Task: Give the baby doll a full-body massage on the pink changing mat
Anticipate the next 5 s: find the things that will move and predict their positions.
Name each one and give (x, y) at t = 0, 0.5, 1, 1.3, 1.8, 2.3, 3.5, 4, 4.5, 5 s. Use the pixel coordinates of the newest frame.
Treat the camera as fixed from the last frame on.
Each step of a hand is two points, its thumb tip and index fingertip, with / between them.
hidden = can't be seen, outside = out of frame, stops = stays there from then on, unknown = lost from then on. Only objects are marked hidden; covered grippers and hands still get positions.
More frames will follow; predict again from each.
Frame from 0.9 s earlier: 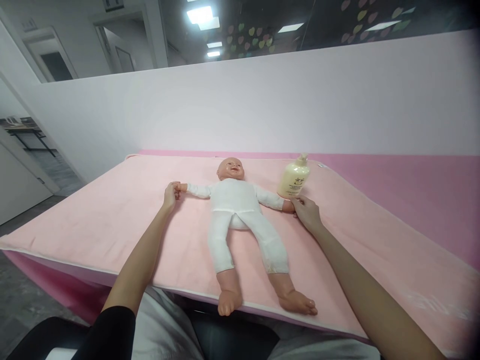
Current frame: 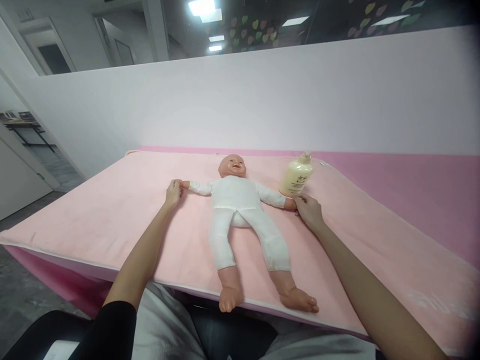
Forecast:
left hand: (179, 182)/(182, 183) (179, 178)/(181, 186) (190, 186)/(182, 178) (191, 188)/(178, 173) (193, 191)/(187, 182) (193, 190)/(186, 184) (192, 193)/(191, 184) stops

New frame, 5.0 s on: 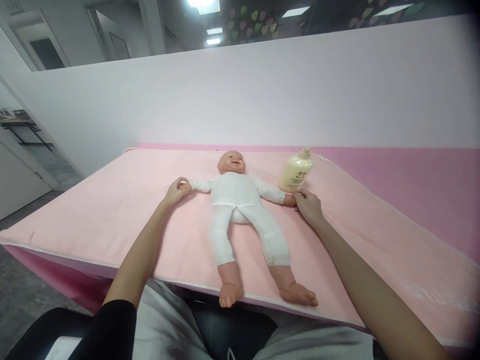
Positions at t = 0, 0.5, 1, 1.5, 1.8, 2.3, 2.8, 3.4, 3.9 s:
right hand: (294, 193)/(291, 193) (293, 192)/(291, 191) (294, 192)/(295, 187) (294, 192)/(301, 181) (294, 192)/(302, 179) (293, 192)/(297, 183) (294, 192)/(296, 184) (294, 192)/(291, 185) (293, 193)/(287, 186)

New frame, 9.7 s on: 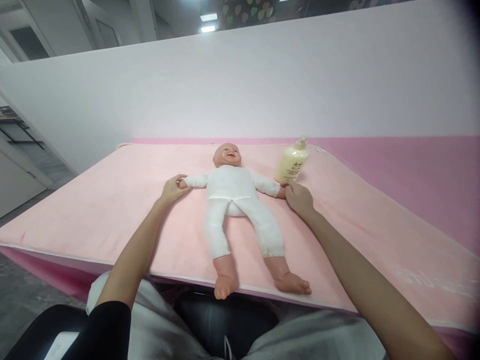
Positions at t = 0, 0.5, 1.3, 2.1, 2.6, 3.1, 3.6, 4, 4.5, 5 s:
left hand: (191, 188)/(188, 178) (190, 185)/(186, 180) (184, 179)/(188, 179) (189, 188)/(188, 176) stops

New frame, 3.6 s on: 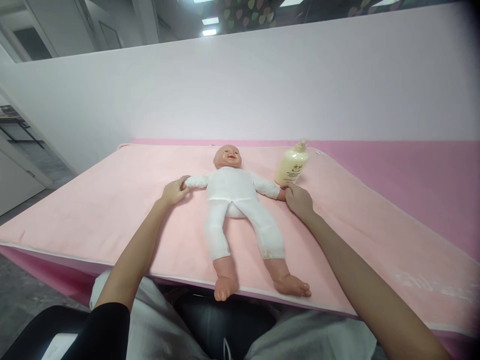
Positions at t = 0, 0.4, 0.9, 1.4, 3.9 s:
baby doll in white bodysuit: (231, 193) (231, 192) (230, 193) (231, 193) (240, 188)
left hand: (190, 188)/(190, 178) (190, 188)/(191, 177) (190, 188)/(191, 177) (190, 188)/(190, 177) (226, 217)/(235, 198)

